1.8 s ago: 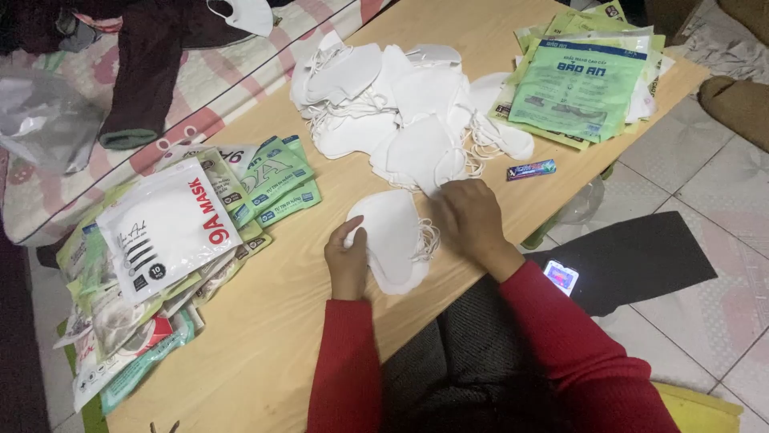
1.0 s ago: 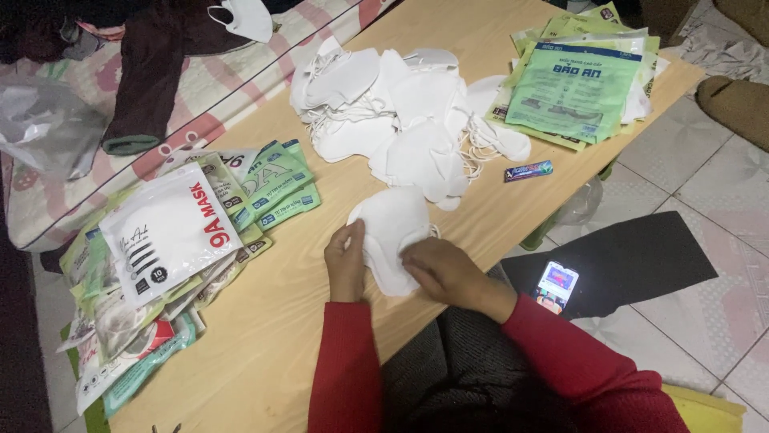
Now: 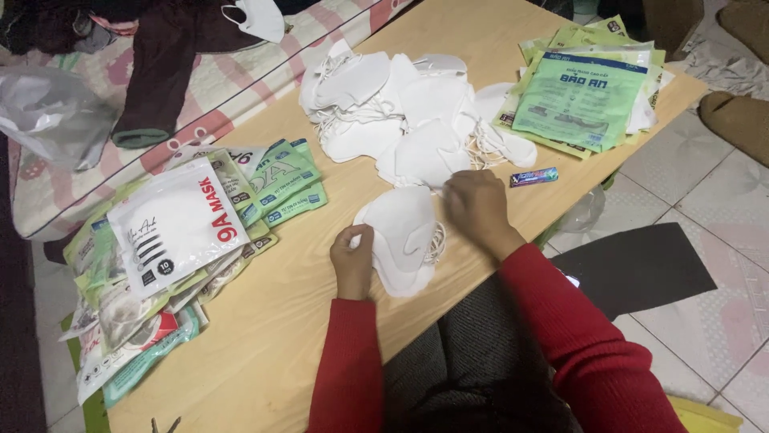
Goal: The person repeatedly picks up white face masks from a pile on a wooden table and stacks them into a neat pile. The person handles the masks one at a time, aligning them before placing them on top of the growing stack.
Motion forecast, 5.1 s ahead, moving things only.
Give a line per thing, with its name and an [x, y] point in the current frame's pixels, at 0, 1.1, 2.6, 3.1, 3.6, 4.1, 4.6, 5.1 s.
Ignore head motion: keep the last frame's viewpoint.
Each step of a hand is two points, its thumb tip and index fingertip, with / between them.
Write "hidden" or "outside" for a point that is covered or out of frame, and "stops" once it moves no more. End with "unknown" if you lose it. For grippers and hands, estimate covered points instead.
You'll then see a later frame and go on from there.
white folded face mask: hidden [436, 150] [432, 161] [399, 221] [397, 227] [404, 233] [404, 233] hidden
bunch of white face masks: hidden hidden hidden [438, 157] [438, 157] [438, 157] [441, 132] [403, 211]
left hand: [369, 230]/[368, 228] [380, 234]/[374, 219] [371, 229]/[360, 211] [373, 231]/[343, 212] [371, 233]/[371, 220] [376, 230]/[374, 218] [375, 227]/[373, 217] [377, 228]/[372, 210]
right hand: [449, 193]/[445, 184] [470, 177]/[466, 171] [492, 158]/[490, 154] [411, 257]/[408, 252] [416, 255]/[410, 246] [450, 162]/[467, 145] [462, 146]/[470, 144] [412, 199]/[422, 197]

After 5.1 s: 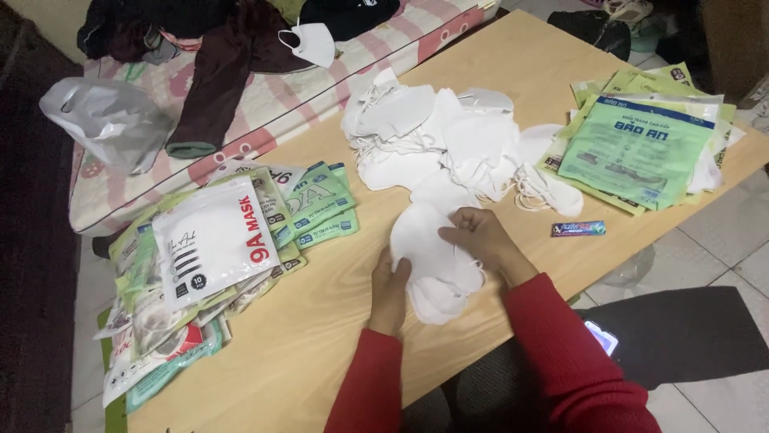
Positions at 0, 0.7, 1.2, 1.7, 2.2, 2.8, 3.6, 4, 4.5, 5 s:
stack of white face masks: [433, 277] [406, 268] [378, 245] [376, 254] [366, 266] [373, 263] [357, 256] [355, 263] [372, 272] [402, 273]
bunch of white face masks: [433, 244] [428, 242] [456, 222] [468, 197] [468, 205] stops
white folded face mask: hidden hidden hidden [421, 230] [409, 211] [374, 252] [358, 249] [356, 258] [369, 265] hidden
small bunch of white face masks: hidden [440, 297] [440, 297] [440, 297] [440, 297] [440, 297] [440, 297] [433, 279] [426, 265] [408, 269]
left hand: [405, 259]/[402, 239] [376, 255]/[381, 246] [353, 252]/[358, 242] [355, 254]/[353, 248] [344, 259]/[346, 249] [333, 257]/[347, 247] [339, 254]/[319, 239] [330, 260]/[324, 247] [354, 260]/[355, 250] [363, 259]/[371, 252]
right hand: [444, 233]/[453, 231] [422, 261]/[432, 215] [462, 214]/[482, 180] [430, 226]/[444, 203] [424, 213]/[427, 205] [402, 245]/[399, 241] [396, 239]/[395, 234] [412, 257]/[416, 234] [428, 232]/[430, 215] [411, 236]/[411, 227]

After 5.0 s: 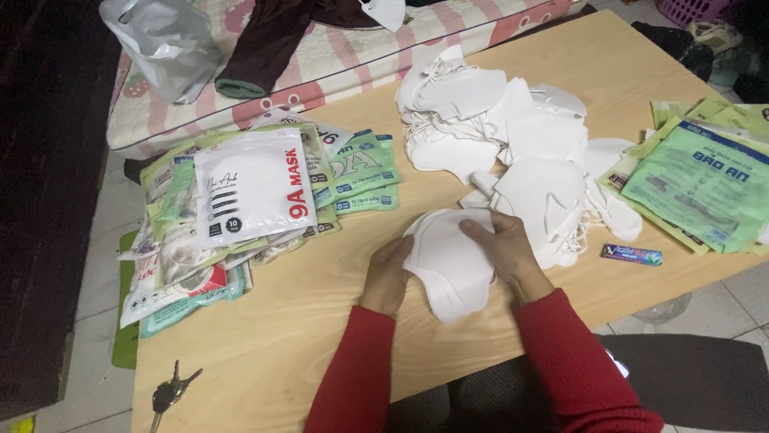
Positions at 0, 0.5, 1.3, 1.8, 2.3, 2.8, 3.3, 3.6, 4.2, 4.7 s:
small bunch of white face masks: [454, 260] [455, 252] [440, 259] [435, 259] [438, 264] hidden hidden hidden hidden hidden
white folded face mask: hidden hidden hidden hidden hidden [544, 194] [524, 209] [439, 252] [432, 253] hidden
white folded face mask: hidden hidden hidden hidden hidden hidden hidden hidden [522, 222] [446, 246]
left hand: [408, 239]/[415, 233] [412, 240]/[414, 237] [421, 248]/[407, 226] [415, 251]/[413, 235] [419, 245]/[418, 235] [412, 248]/[399, 221] [413, 239]/[413, 234] [420, 247]/[410, 236] [407, 254]/[404, 234] [414, 244]/[412, 242]
right hand: [464, 226]/[466, 216] [483, 209]/[476, 209] [467, 218]/[466, 211] [516, 230]/[526, 203] [508, 244]/[510, 231] [529, 242]/[538, 223] [504, 260]/[502, 246] [447, 289]/[443, 277] [502, 255]/[497, 252] [433, 291]/[444, 264]

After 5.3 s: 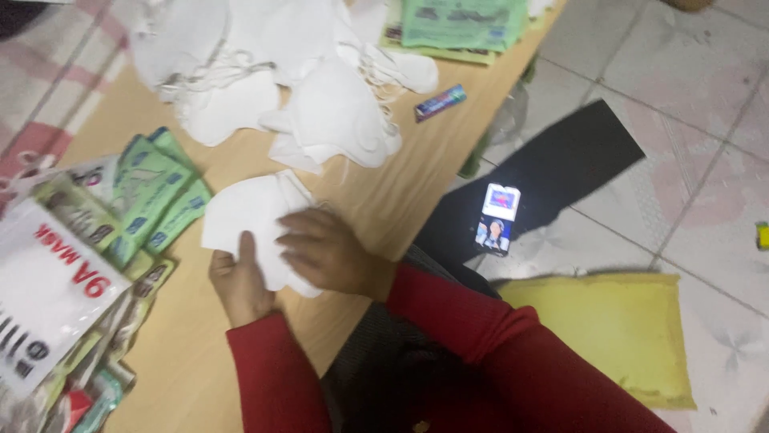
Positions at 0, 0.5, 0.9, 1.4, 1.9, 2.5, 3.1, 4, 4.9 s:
stack of white face masks: [258, 231] [277, 239] [277, 239] [286, 240] [279, 236] [286, 237] [293, 231] stops
bunch of white face masks: [336, 118] [336, 118] [336, 118] [336, 118] [336, 118] [336, 118] [331, 115] [338, 127] [328, 158]
white folded face mask: [249, 223] [264, 230] [264, 230] hidden hidden hidden hidden hidden hidden
white folded face mask: hidden [336, 111] [303, 154] [286, 228] hidden hidden hidden hidden hidden
white folded face mask: hidden hidden hidden [336, 115] [264, 225] hidden hidden hidden hidden
white folded face mask: hidden hidden hidden hidden [339, 115] [283, 227] [284, 223] hidden hidden
white folded face mask: hidden hidden hidden hidden hidden hidden hidden [333, 126] [312, 175]
left hand: [240, 234]/[238, 235] [264, 235]/[254, 222] [234, 230]/[250, 222] [258, 232]/[256, 232] [241, 237]/[233, 229] [265, 236]/[250, 224] [270, 234]/[261, 218] [267, 229]/[267, 220] [262, 229]/[267, 221]
right hand: [285, 254]/[277, 244] [354, 157]/[356, 141] [334, 185]/[332, 180] [333, 176]/[333, 162] [355, 158]/[355, 154] [324, 199]/[323, 190] [350, 172]/[348, 163] [357, 134]/[371, 88] [345, 165]/[351, 161]

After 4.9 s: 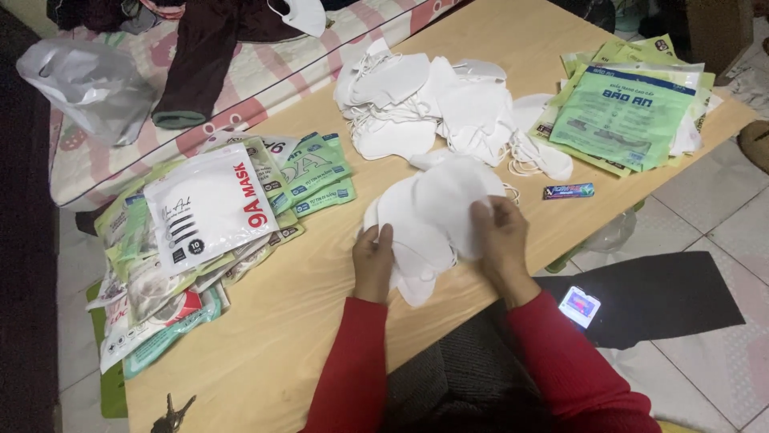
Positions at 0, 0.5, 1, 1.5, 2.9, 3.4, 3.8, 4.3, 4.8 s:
bunch of white face masks: [463, 195] [470, 191] [456, 186] [443, 180] hidden hidden hidden hidden hidden
white folded face mask: [449, 202] [407, 218] [408, 234] hidden hidden hidden hidden hidden hidden
white folded face mask: hidden [473, 191] [461, 186] [412, 236] hidden hidden hidden hidden hidden
white folded face mask: hidden hidden hidden hidden [468, 180] [413, 227] [410, 240] hidden hidden
white folded face mask: hidden hidden hidden hidden hidden hidden [467, 184] [431, 211] [408, 240]
left hand: [389, 230]/[391, 227] [384, 223]/[383, 214] [398, 232]/[360, 208] [391, 231]/[394, 226] [389, 229]/[367, 203] [385, 221]/[385, 218] [390, 234]/[386, 214] [381, 217]/[390, 218] [390, 231]/[365, 204]
right hand: [479, 204]/[483, 203] [436, 219]/[440, 212] [476, 190]/[494, 162] [425, 227]/[433, 219] [467, 213]/[474, 195] [423, 260]/[416, 248] [497, 216]/[490, 194] [453, 249]/[448, 235] [486, 217]/[481, 205]

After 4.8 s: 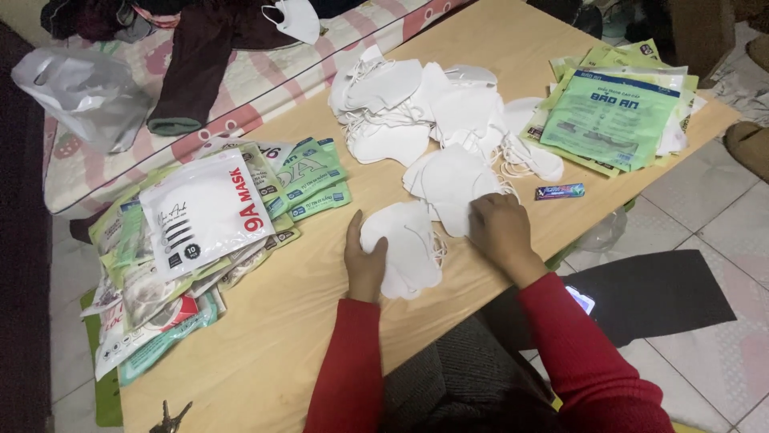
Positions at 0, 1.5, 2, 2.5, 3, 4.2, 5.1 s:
white folded face mask: hidden [429, 224] [398, 243] [398, 243] hidden hidden hidden
white folded face mask: hidden hidden [465, 184] [467, 183] [405, 235] hidden hidden
white folded face mask: hidden hidden hidden hidden hidden [462, 189] [399, 234]
left hand: [383, 234]/[358, 208] [374, 232]/[364, 216] [382, 237]/[386, 224] [380, 237]/[383, 226] [379, 237]/[380, 228] [369, 229]/[366, 228] [378, 236]/[347, 210]
right hand: [478, 219]/[473, 207] [456, 229]/[460, 224] [456, 228]/[461, 209] [482, 217]/[479, 213] [449, 231]/[445, 221] [474, 231]/[476, 214] [455, 229]/[453, 223]

